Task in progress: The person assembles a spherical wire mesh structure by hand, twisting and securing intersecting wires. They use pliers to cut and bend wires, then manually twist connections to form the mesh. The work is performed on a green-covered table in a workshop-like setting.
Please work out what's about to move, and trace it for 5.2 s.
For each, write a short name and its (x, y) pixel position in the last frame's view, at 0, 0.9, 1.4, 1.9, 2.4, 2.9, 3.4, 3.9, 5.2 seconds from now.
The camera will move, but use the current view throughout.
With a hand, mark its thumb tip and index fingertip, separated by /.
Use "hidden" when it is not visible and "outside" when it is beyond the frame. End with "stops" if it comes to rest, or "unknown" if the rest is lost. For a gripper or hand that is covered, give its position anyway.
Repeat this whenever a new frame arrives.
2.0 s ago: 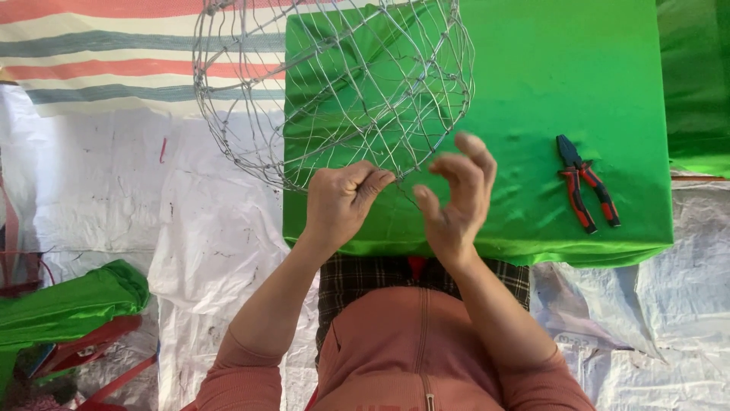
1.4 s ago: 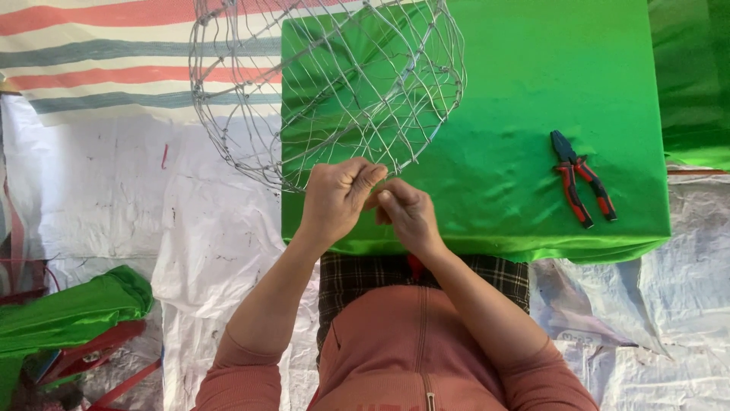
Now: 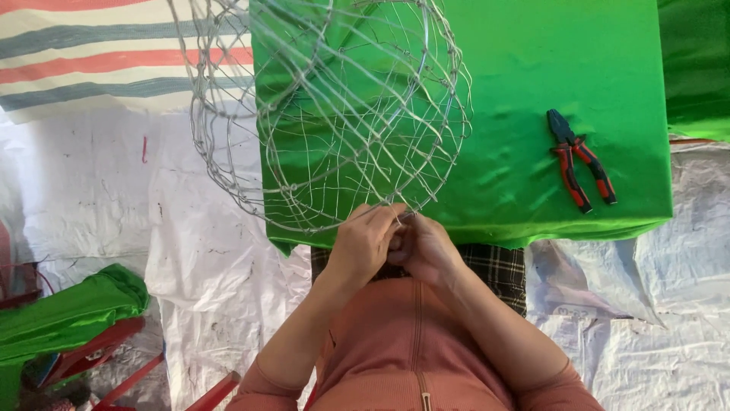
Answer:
spherical wire mesh cage: (331, 105) (340, 110) (342, 108) (341, 111) (338, 116) (341, 116) (343, 113) (344, 115) (346, 119)
left hand: (401, 221)/(404, 214) (414, 242)/(411, 217) (420, 237)/(412, 219) (414, 226)/(405, 227) (413, 229)/(395, 229) (400, 233)/(392, 205) (401, 229)/(397, 220) (407, 228)/(403, 205) (431, 240)/(417, 227)
right hand: (396, 215)/(401, 224) (399, 221)/(393, 219) (406, 217)/(399, 210) (411, 230)/(402, 231) (419, 233)/(409, 234) (417, 223)/(404, 228) (415, 225)/(401, 232) (411, 245)/(403, 236) (432, 230)/(415, 232)

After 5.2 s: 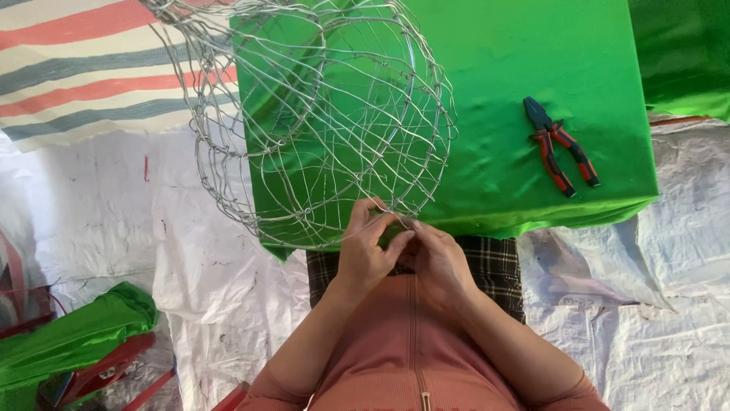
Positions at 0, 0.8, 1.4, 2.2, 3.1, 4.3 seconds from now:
spherical wire mesh cage: (323, 121) (323, 122) (310, 121) (304, 121) (309, 120) (305, 127)
left hand: (413, 231)/(400, 220) (408, 223)/(396, 230) (400, 224)/(388, 232) (399, 218)/(379, 230) (393, 224)/(381, 232) (397, 222)/(389, 228)
right hand: (416, 223)/(400, 226) (411, 229)/(412, 217) (404, 219)/(405, 194) (396, 214)/(405, 194) (404, 219)/(389, 230) (401, 217)/(395, 221)

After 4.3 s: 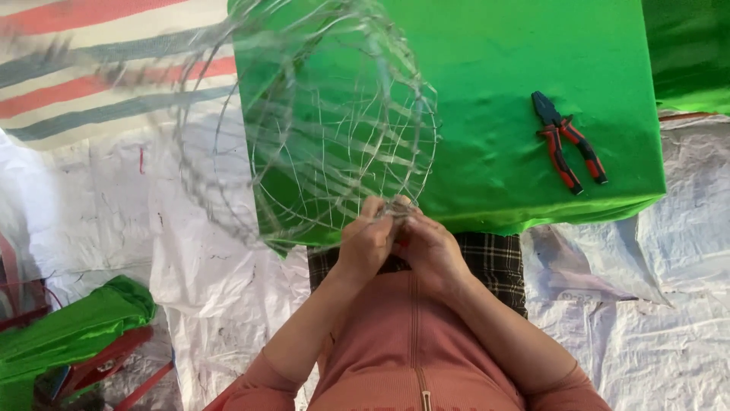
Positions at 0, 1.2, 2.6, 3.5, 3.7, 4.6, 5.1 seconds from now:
spherical wire mesh cage: (306, 121) (308, 122) (310, 124) (317, 120) (319, 120) (321, 116) (312, 118)
left hand: (399, 219)/(391, 225) (386, 196)/(387, 198) (387, 205)/(388, 202) (380, 217)/(381, 219) (389, 229)/(388, 225) (375, 245)/(378, 227) (350, 211)/(377, 234)
right hand: (405, 215)/(398, 218) (418, 195)/(411, 189) (397, 222)/(411, 203) (389, 233)/(413, 210) (394, 230)/(415, 208) (382, 227)/(404, 208) (388, 219)/(389, 205)

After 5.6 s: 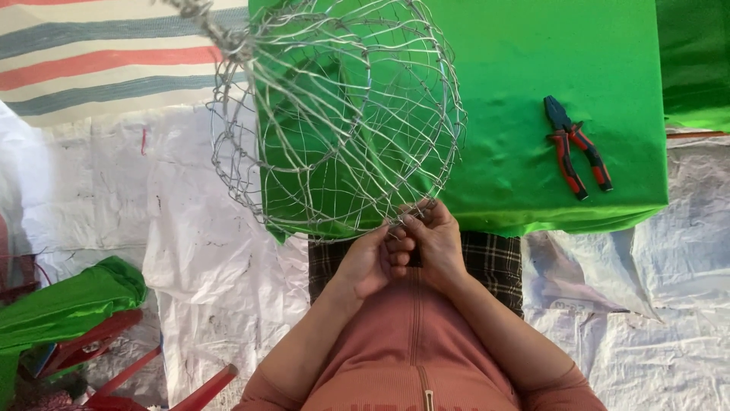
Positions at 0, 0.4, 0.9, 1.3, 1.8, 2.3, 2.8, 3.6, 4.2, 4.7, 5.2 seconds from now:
spherical wire mesh cage: (339, 118) (340, 117) (341, 113) (339, 111) (332, 116) (339, 110) (335, 109) (341, 110) (334, 100) (339, 95) (325, 94)
left hand: (389, 222)/(402, 233) (402, 233)/(406, 245) (409, 226)/(415, 246) (397, 235)/(416, 242) (410, 229)/(420, 253) (406, 218)/(407, 211) (406, 219)/(412, 204) (411, 219)/(424, 216) (421, 208)/(425, 210) (431, 192)/(428, 205) (419, 206)/(418, 177)
right hand: (405, 216)/(414, 206) (404, 217)/(412, 210) (404, 214)/(411, 208) (410, 214)/(412, 202) (413, 211)/(414, 202) (419, 213)/(426, 186) (403, 233)/(411, 231) (417, 232)/(435, 242) (429, 221)/(437, 230) (425, 212)/(419, 245) (409, 218)/(402, 236)

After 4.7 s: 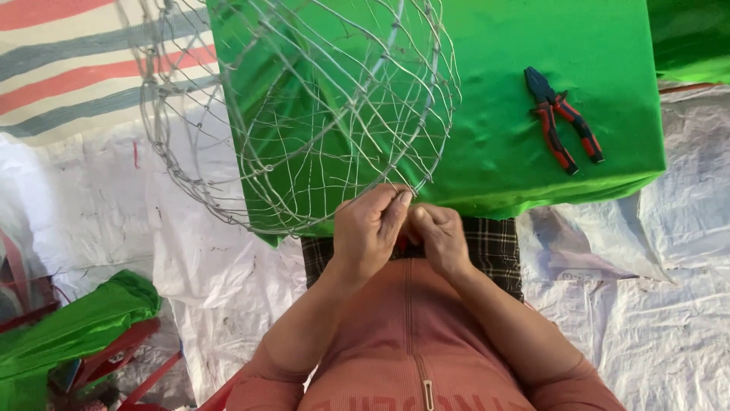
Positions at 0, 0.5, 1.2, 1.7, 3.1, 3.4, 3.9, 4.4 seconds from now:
spherical wire mesh cage: (301, 97) (287, 97) (274, 78) (321, 65) (307, 63) (303, 60) (311, 64) (315, 66)
red and black pliers: (555, 116) (555, 116) (545, 143) (561, 176) (513, 169) stops
left hand: (409, 191)/(409, 204) (400, 205)/(396, 176) (385, 188)/(369, 177) (398, 209)/(397, 163) (380, 182)/(393, 160) (381, 178)/(391, 152) (382, 182)/(394, 160) (386, 182)/(400, 162)
right hand: (411, 208)/(408, 243) (395, 216)/(391, 235) (539, 178)/(559, 169) (557, 189)/(544, 188) (438, 223)/(452, 190) (388, 208)/(410, 169) (384, 192)/(401, 180) (392, 184)/(408, 182)

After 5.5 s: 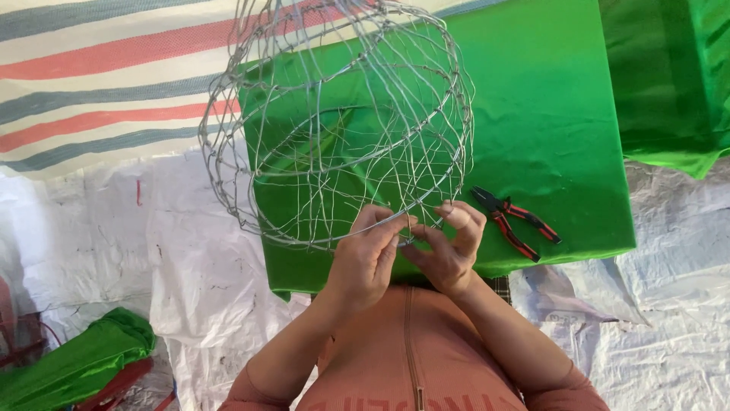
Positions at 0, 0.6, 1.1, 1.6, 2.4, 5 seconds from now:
spherical wire mesh cage: (336, 126) (336, 125) (336, 118) (349, 136) (355, 158) (377, 95)
left hand: (393, 235)/(416, 222) (390, 233)/(413, 221) (382, 231)/(412, 215) (405, 252)/(425, 235) (403, 267)/(412, 246) unknown
right hand: (402, 227)/(415, 232) (400, 231)/(411, 227) (408, 245)/(418, 241) (437, 245)/(428, 238) (433, 246)/(440, 236) (395, 206)/(417, 189)

